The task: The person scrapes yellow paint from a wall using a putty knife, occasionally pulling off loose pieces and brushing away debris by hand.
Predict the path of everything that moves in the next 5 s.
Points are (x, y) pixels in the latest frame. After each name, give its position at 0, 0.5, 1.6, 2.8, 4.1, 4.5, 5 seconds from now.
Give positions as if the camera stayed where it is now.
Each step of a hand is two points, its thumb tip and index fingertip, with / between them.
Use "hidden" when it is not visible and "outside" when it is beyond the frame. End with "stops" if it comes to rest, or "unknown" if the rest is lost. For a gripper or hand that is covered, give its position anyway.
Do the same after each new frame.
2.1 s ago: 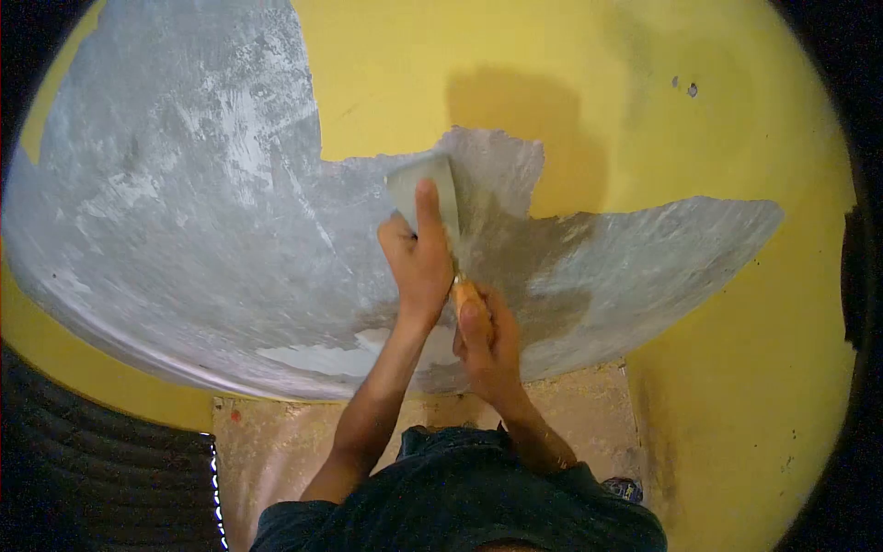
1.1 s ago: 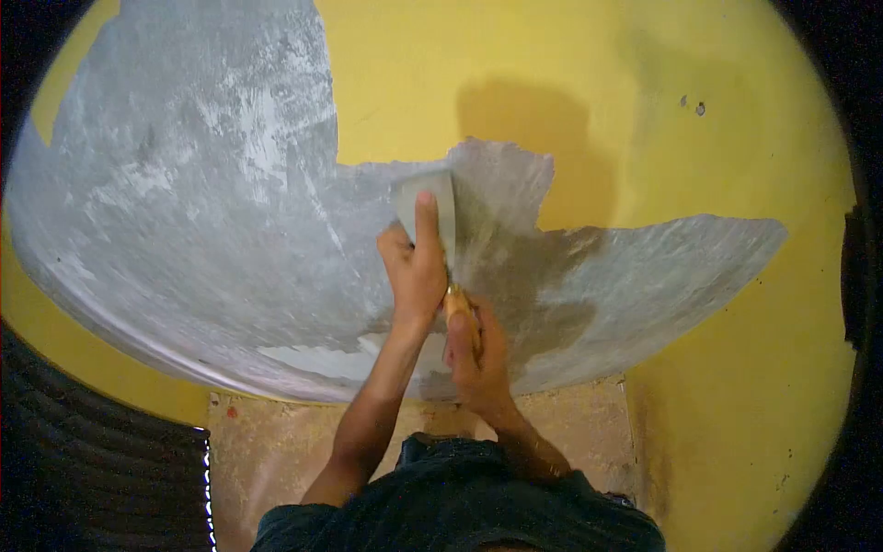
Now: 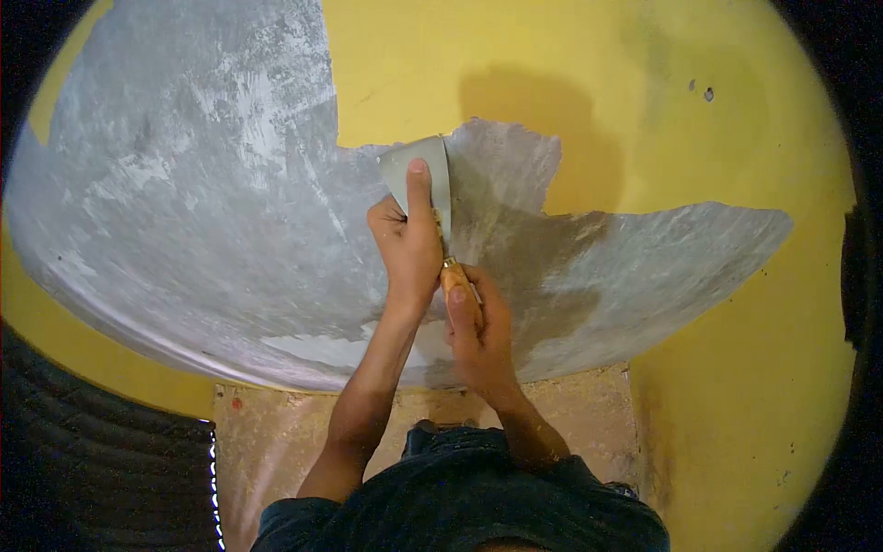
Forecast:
putty knife with wooden handle: (435, 221) (427, 224) (428, 226) (404, 236) (397, 235) (456, 243) (460, 219)
left hand: (416, 170)/(434, 230) (406, 168)/(421, 233) (414, 166)/(421, 228) (386, 172)/(396, 234) (380, 181)/(387, 234) (461, 222)/(436, 244) unknown
right hand: (450, 294)/(444, 283) (443, 295)/(437, 281) (438, 287)/(436, 273) (413, 294)/(412, 279) (406, 298)/(402, 287) (443, 287)/(464, 242) (459, 269)/(460, 205)

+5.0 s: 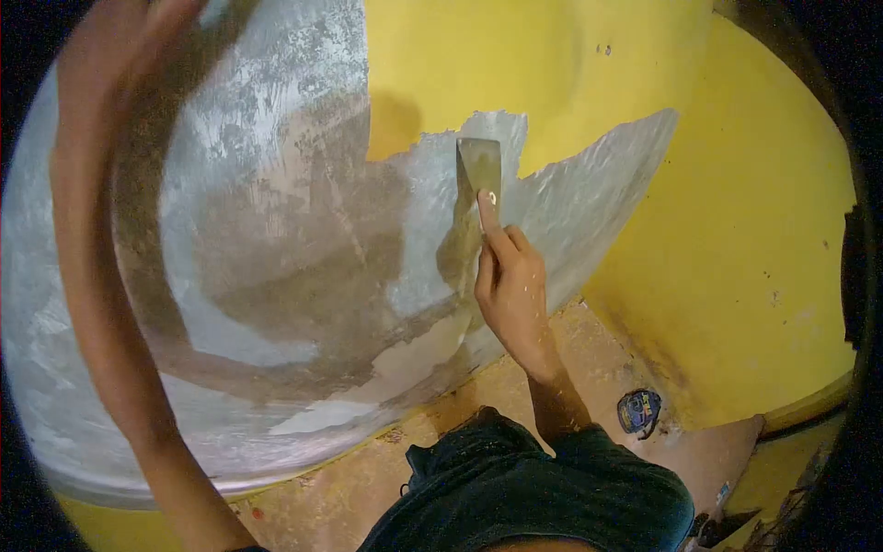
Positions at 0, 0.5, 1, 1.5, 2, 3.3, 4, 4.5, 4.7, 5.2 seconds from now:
putty knife with wooden handle: (487, 197) (498, 192) (502, 183) (510, 174) (514, 167) (506, 174) (498, 180) (497, 188) stops
right hand: (497, 240)/(488, 184) (506, 245)/(499, 185) (510, 240)/(501, 178) (518, 232)/(512, 168) (518, 228)/(512, 163) (517, 232)/(504, 169) (505, 239)/(499, 173) stops

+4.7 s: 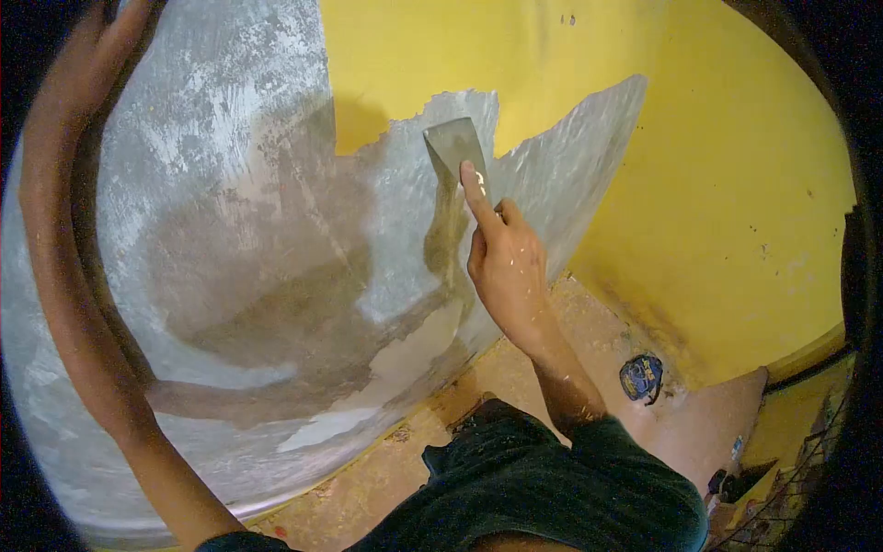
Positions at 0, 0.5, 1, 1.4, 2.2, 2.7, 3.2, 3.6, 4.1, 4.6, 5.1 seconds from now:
putty knife with wooden handle: (472, 177) (473, 175) (479, 163) (477, 152) (470, 160) (465, 167) (480, 128) (491, 214) (559, 314) (562, 317) (521, 262)
right hand: (490, 223)/(470, 154) (490, 221)/(470, 154) (496, 213)/(475, 146) (494, 212)/(472, 143) (488, 219)/(469, 147) (483, 221)/(464, 152) (491, 197)/(479, 119) (512, 266)/(495, 208) (566, 354)/(564, 319) (569, 354)/(562, 348) (537, 305)/(527, 266)

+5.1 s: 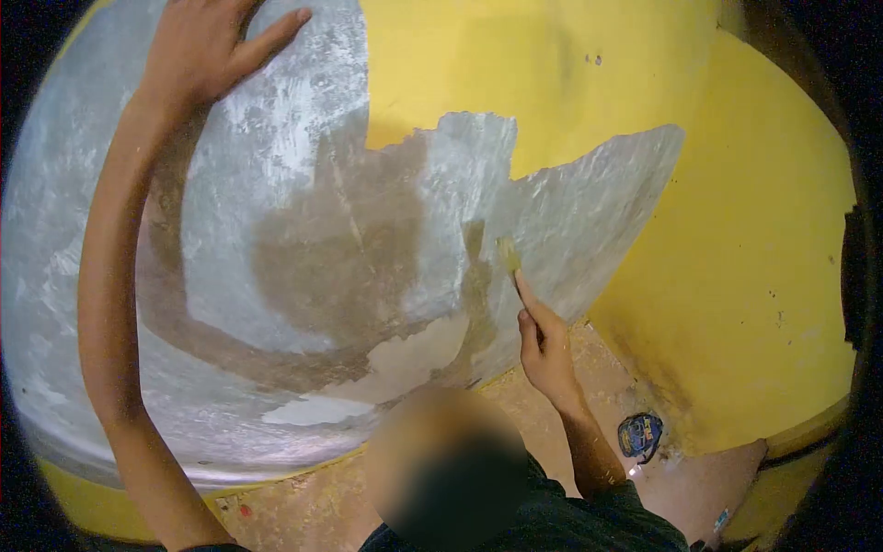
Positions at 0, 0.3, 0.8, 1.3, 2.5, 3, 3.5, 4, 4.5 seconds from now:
putty knife with wooden handle: (516, 272) (515, 219) (467, 194) (469, 187) (469, 170) (470, 167) (473, 172) (469, 173) (465, 155)
left hand: (301, 18)/outside outside unknown
right hand: (525, 314)/(520, 275) (521, 272)/(518, 222) (474, 238)/(460, 181) (478, 234)/(463, 169) (475, 231)/(458, 164) (477, 230)/(460, 162) (482, 223)/(466, 156) (479, 230)/(462, 161) (475, 226)/(463, 164)

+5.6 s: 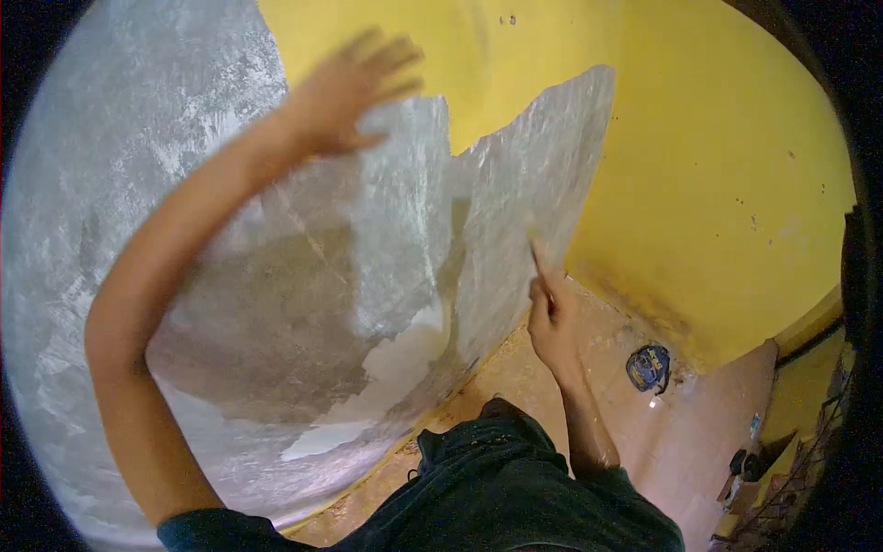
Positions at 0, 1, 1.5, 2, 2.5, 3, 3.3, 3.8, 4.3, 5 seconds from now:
putty knife with wooden handle: (538, 248) (436, 153) (443, 187) (465, 190) (490, 264) (477, 322) (463, 295) (439, 199) (404, 155) (399, 155)
left hand: (378, 132)/(422, 81) (259, 43)/outside unknown
right hand: (538, 285)/(537, 242) (450, 196)/(431, 142) (453, 221)/(441, 169) (472, 216)/(461, 176) (509, 291)/(487, 255) (478, 338)/(473, 340) (479, 310)/(480, 287) (453, 247)/(431, 198) (419, 204)/(391, 157) (416, 205)/(385, 153)

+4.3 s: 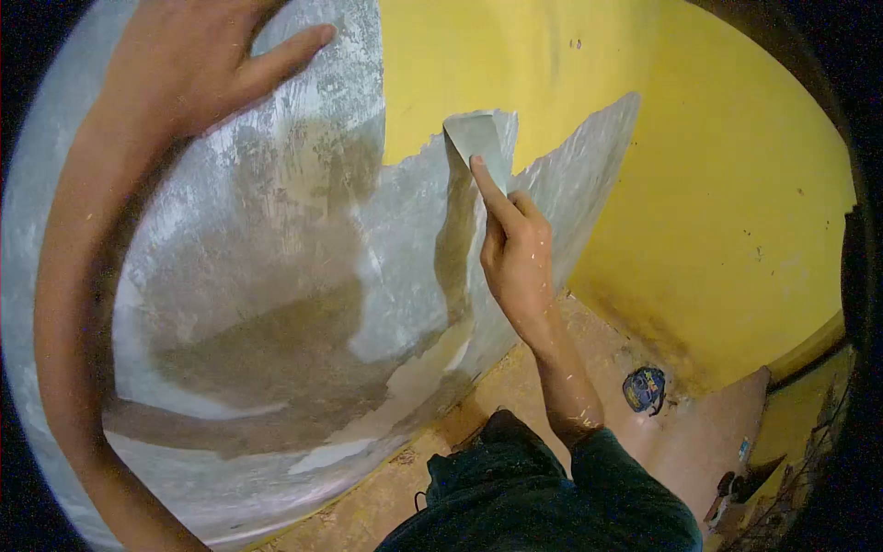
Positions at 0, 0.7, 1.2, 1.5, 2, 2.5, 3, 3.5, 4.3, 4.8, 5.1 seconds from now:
putty knife with wooden handle: (490, 172) (485, 172) (481, 173) (478, 162) (478, 177) (480, 172) (476, 175) (472, 183) (471, 179) (469, 172) (469, 165)
right hand: (497, 226)/(478, 173) (493, 227)/(473, 167) (492, 230)/(466, 164) (486, 218)/(460, 153) (490, 233)/(464, 167) (494, 226)/(464, 157) (487, 229)/(458, 162) (487, 235)/(455, 169) (483, 232)/(448, 164) (481, 224)/(451, 156) (483, 218)/(452, 151)

